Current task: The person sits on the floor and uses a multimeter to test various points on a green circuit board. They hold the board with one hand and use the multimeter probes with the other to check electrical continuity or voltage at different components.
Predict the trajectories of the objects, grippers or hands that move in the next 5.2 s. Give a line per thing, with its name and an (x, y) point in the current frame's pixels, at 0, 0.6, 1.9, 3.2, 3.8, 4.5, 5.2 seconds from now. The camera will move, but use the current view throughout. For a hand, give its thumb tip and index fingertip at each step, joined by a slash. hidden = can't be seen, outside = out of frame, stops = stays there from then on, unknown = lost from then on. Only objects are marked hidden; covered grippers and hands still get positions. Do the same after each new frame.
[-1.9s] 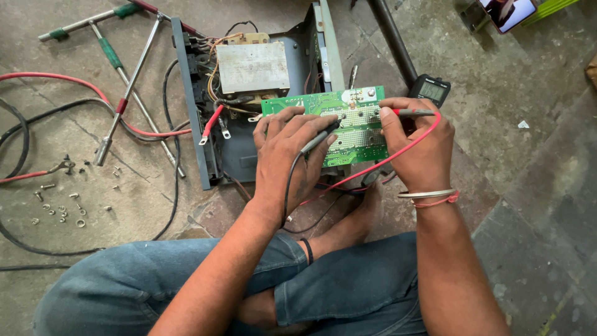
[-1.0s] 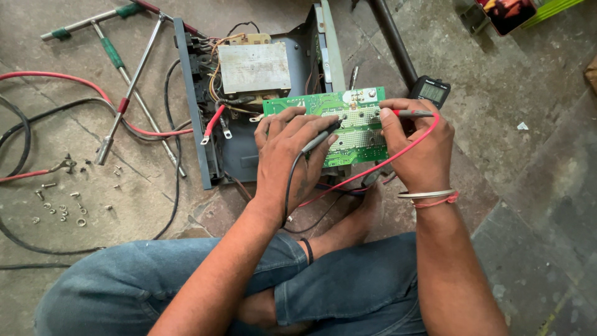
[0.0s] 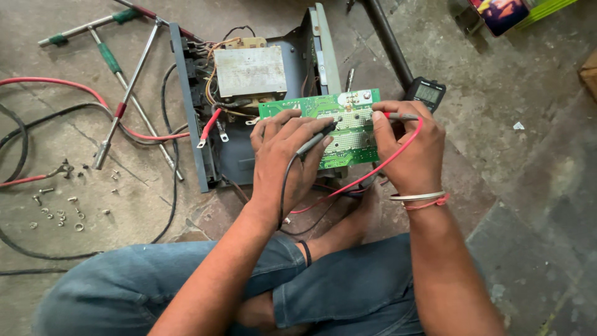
red and grey multimeter probe: (397, 116) (394, 118) (399, 116) (376, 127) (389, 130) (407, 136) (408, 134)
left hand: (328, 141)/(328, 120) (330, 142)/(330, 121) (328, 142)/(328, 120) (329, 142)/(329, 120) (323, 142)/(323, 121) (324, 155)/(324, 140) (326, 150)/(322, 138)
right hand: (380, 113)/(378, 108) (378, 115)/(376, 108) (374, 115)/(374, 108) (362, 125)/(363, 112) (367, 131)/(367, 114) (384, 140)/(385, 132) (381, 137)/(386, 132)

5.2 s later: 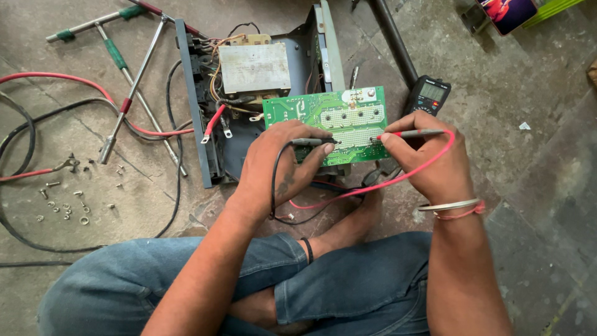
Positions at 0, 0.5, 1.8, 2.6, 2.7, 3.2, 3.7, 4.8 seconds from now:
red and grey multimeter probe: (412, 133) (391, 137) (382, 137) (384, 135) (382, 134) (366, 159) (427, 136) (421, 117)
black and grey multimeter probe: (312, 142) (312, 142) (312, 141) (315, 141) (314, 142) (264, 124) (261, 144) (332, 114)
left hand: (329, 148)/(325, 136) (330, 150)/(326, 138) (331, 150)/(326, 138) (332, 150)/(327, 136) (332, 150)/(328, 136) (288, 126)/(288, 107) (283, 146)/(286, 128) (350, 124)/(350, 106)
right hand: (385, 136)/(390, 131) (375, 137)/(382, 133) (368, 137)/(380, 134) (370, 136)/(377, 131) (369, 137)/(375, 131) (342, 157)/(341, 143) (398, 124)/(401, 113) (401, 109)/(396, 106)

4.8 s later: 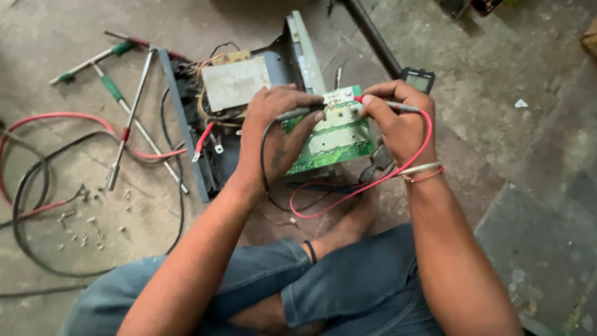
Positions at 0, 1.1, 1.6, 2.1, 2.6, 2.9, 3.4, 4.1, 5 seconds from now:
red and grey multimeter probe: (388, 105) (366, 116) (367, 117) (359, 122) (361, 119) (362, 120) (361, 121) (362, 120) (370, 114)
right hand: (368, 100)/(364, 97) (349, 114)/(345, 108) (348, 113)/(347, 109) (342, 114)/(345, 110) (346, 110)/(346, 109) (346, 109)/(346, 109) (345, 110)/(346, 109) (345, 111)/(347, 109) (353, 107)/(350, 105)

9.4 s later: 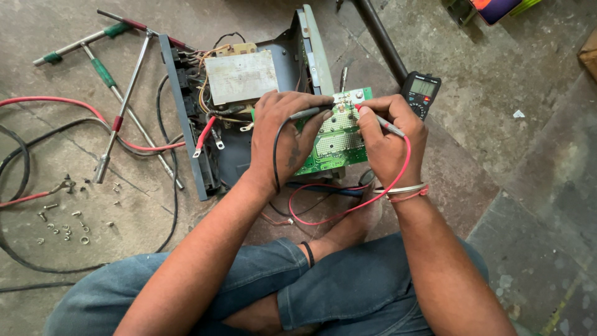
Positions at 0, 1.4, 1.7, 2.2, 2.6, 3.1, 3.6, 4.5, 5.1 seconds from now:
red and grey multimeter probe: (381, 120) (381, 118) (380, 118) (380, 116) (379, 117) (380, 117) (379, 117) (379, 117) (333, 168)
black and grey multimeter probe: (311, 112) (310, 111) (309, 111) (311, 112) (311, 113) (311, 113) (312, 113) (295, 105) (253, 152)
left hand: (327, 115)/(327, 101) (327, 115)/(328, 100) (327, 115)/(328, 100) (328, 115)/(329, 99) (328, 115)/(329, 99) (328, 114)/(329, 100) (328, 114)/(328, 100) (316, 107)/(317, 89) (267, 150)/(274, 138)
right hand: (366, 108)/(366, 106) (366, 106)/(365, 102) (365, 105)/(364, 102) (364, 104)/(364, 102) (363, 105)/(363, 102) (364, 104)/(363, 102) (363, 105)/(363, 102) (363, 106)/(364, 97) (316, 167)/(311, 142)

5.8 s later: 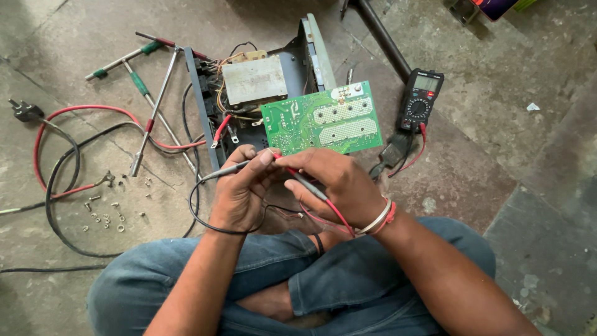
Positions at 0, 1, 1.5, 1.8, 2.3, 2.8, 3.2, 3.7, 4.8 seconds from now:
black and grey multimeter probe: (229, 169) (221, 172) (222, 172) (222, 172) (222, 170) (222, 170) (220, 170) (217, 170) (230, 158)
left hand: (261, 158)/(253, 154) (254, 156)/(243, 156) (258, 160)/(247, 160) (259, 160)/(247, 160) (259, 159)/(247, 160) (260, 159)/(249, 160) (258, 159)/(248, 160) (256, 157)/(244, 157) (259, 150)/(259, 137)

